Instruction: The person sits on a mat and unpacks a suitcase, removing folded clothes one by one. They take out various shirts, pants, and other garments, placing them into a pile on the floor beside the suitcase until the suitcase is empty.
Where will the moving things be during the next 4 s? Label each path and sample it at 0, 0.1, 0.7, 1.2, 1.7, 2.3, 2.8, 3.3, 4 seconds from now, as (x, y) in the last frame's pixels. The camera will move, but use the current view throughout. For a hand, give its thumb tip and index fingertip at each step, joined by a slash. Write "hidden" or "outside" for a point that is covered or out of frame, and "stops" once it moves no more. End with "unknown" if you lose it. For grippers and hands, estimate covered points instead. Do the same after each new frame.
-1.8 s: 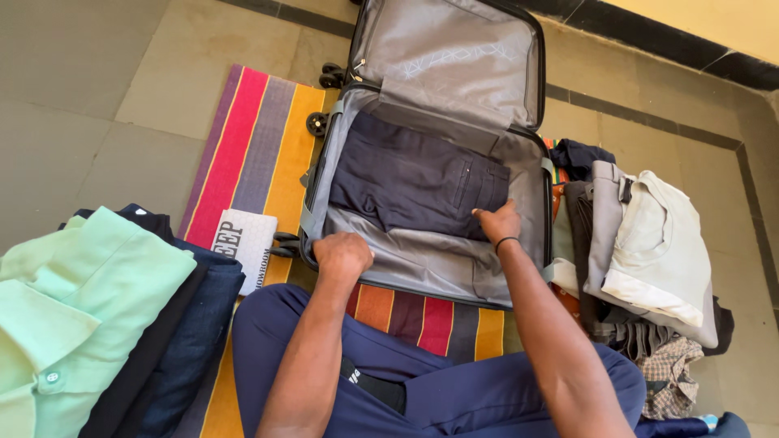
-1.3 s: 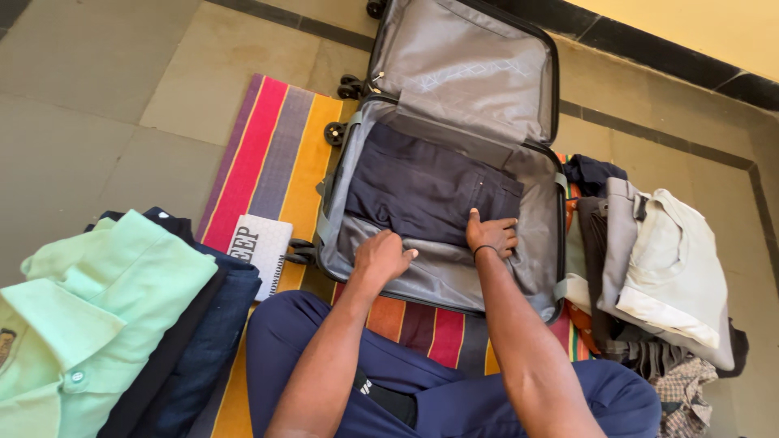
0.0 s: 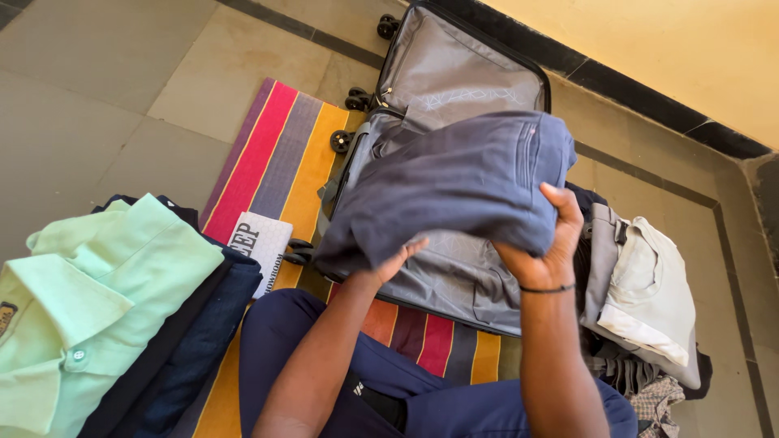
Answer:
folded navy-grey trousers: (450, 189) (439, 217) (467, 247) (454, 246) (431, 261) (582, 298) (570, 301) (557, 298) (568, 300)
left hand: (402, 215)/(409, 212) (387, 209)/(400, 205) (442, 220)/(432, 199) (441, 223)/(438, 200) (413, 228)/(413, 198) (595, 352)/(589, 293) (580, 325)/(567, 282) (572, 319)/(558, 280) (584, 309)/(559, 268)
right hand: (547, 190)/(508, 169) (552, 212)/(512, 189) (463, 272)/(460, 242) (417, 294)/(442, 219) (491, 273)/(500, 241) (553, 294)/(530, 255) (549, 310)/(531, 269) (537, 293)/(522, 262) (561, 304)/(539, 264)

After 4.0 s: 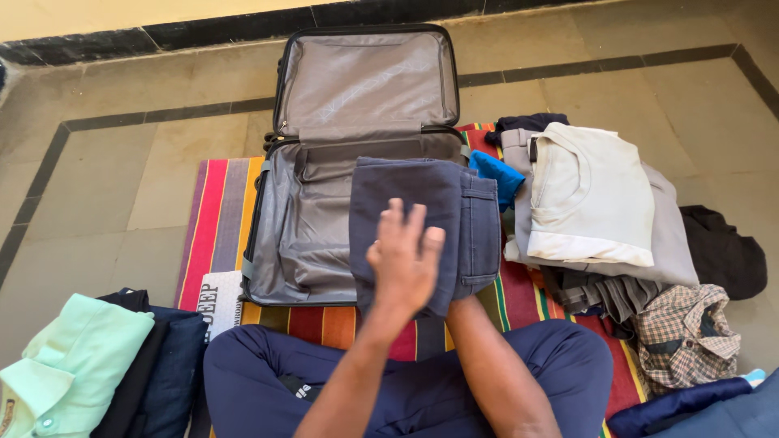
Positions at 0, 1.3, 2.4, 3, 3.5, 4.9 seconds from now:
black wheeled suitcase with grey lining: (359, 156) (359, 156) (359, 156) (359, 156) (359, 156) (339, 171)
folded navy-grey trousers: (422, 231) (646, 187) (613, 189) stops
small bright blue cloth: (497, 176) (497, 176) (510, 188) (534, 152) (646, 180) (629, 183)
left hand: (438, 233)/(416, 205) (595, 188)/(567, 142) (502, 172)/(509, 168) (507, 134)/(506, 135) (570, 173)/(569, 165) (244, 240)/(230, 233)
right hand: (447, 235)/(421, 207) (718, 179)/(704, 157) (720, 185)/(751, 168) (571, 182)/(578, 161) (662, 196)/(694, 179) (419, 237)/(429, 216)

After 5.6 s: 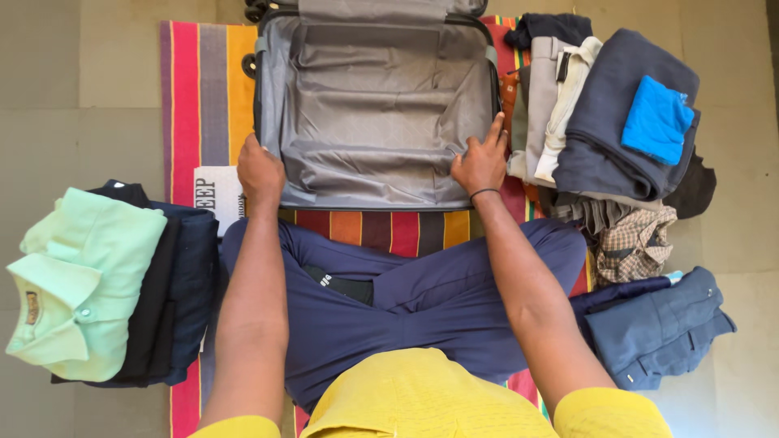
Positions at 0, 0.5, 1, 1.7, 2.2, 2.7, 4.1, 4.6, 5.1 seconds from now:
black wheeled suitcase with grey lining: (377, 100) (380, 52) (386, 50) (387, 40) (401, 56) (418, 82) (337, 81) (324, 84) (325, 58)
left hand: (264, 148)/(252, 134) (265, 166)/(253, 153) (267, 177)/(273, 161) (284, 172)/(280, 152) outside outside/(303, 6) (246, 155)/(227, 151) (251, 172)/(251, 183) (211, 161)/(207, 166)
right hand: (459, 159)/(469, 146) (467, 165)/(482, 142) (501, 173)/(513, 141) (507, 155)/(526, 125) (427, 193)/(449, 196) (435, 177)/(453, 175) (506, 102)/(521, 86) (364, 134)/(353, 120) (286, 158)/(291, 152)

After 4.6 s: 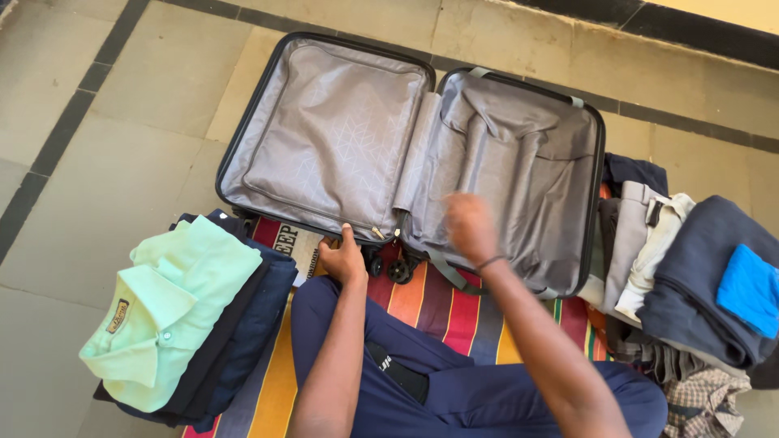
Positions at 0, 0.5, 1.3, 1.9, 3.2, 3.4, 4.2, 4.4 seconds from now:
black wheeled suitcase with grey lining: (414, 164) (411, 145) stops
left hand: (345, 225)/(339, 233) (317, 208)/(311, 211) (264, 174)/(265, 171) (268, 172)/(258, 168) (291, 132)/(285, 129) (309, 124)/(286, 112) (331, 139)/(339, 126) (327, 140)/(337, 130)
right hand: (455, 216)/(448, 203) (376, 220)/(381, 215) (289, 172)/(287, 178) (255, 164)/(254, 164) (284, 58)/(285, 59) (297, 40)/(298, 43) (343, 37)/(344, 42) (353, 38)/(349, 42)

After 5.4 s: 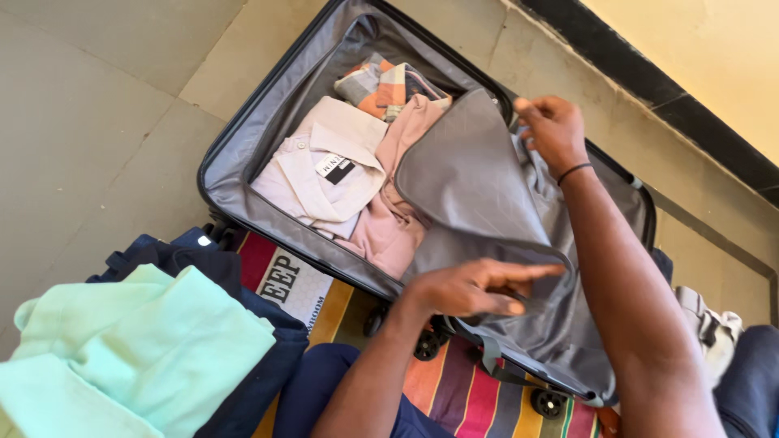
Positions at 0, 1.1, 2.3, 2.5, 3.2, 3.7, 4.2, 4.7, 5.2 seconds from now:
black wheeled suitcase with grey lining: (432, 201) (432, 201) (465, 234) (475, 240) (469, 238) (466, 222) stops
folded pink garment: (392, 195) (392, 195) (392, 195) (392, 195) (392, 195) (392, 195) (392, 195) (409, 177) (416, 178)
left hand: (519, 313)/(555, 265) (563, 359)/(610, 347) (440, 327)/(445, 294) (442, 323)/(444, 292) (453, 346)/(456, 313) (473, 332)/(459, 294) (338, 244)/(337, 224) (335, 251)/(332, 224) (340, 246)/(339, 223)
right hand: (519, 110)/(520, 114) (634, 198)/(645, 182) (555, 329)/(577, 305) (554, 346)/(564, 325) (525, 348)/(536, 325) (534, 340)/(545, 320) (420, 285)/(423, 254) (388, 279)/(397, 245) (437, 225)/(429, 224)

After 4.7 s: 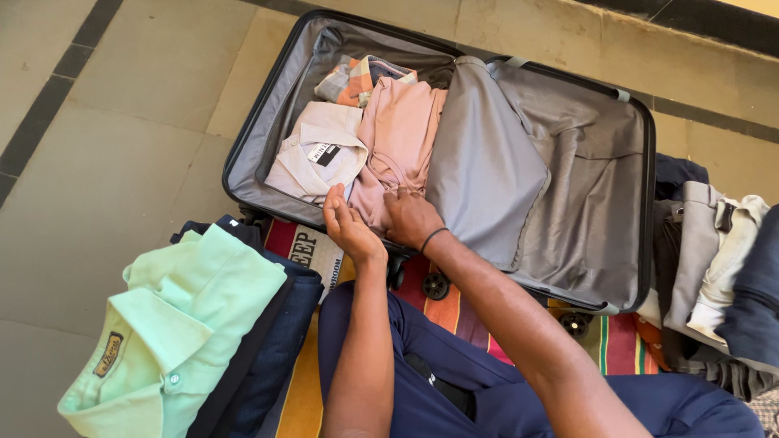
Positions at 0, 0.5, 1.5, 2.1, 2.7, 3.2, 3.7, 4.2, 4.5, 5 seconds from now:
folded pink garment: (397, 148) (405, 149) (409, 146) (414, 120) (412, 113) (434, 89) (491, 221) (504, 242) (508, 250) (482, 282)
left hand: (333, 202)/(333, 188) (336, 198)/(338, 186) (336, 189)/(360, 173) (374, 189)/(367, 176) (376, 191)/(371, 179) (375, 196)/(364, 180) (451, 233)/(473, 214) (480, 234)/(503, 226) (491, 247)/(500, 242) (476, 279)/(468, 265)
right hand: (390, 228)/(392, 200) (421, 177)/(415, 179) (442, 165)/(419, 171) (440, 77)/(439, 86) (416, 156)/(406, 120) (489, 95)/(469, 81) (570, 237)/(547, 219) (580, 259)/(593, 255) (576, 254)/(592, 260) (556, 325)/(562, 308)

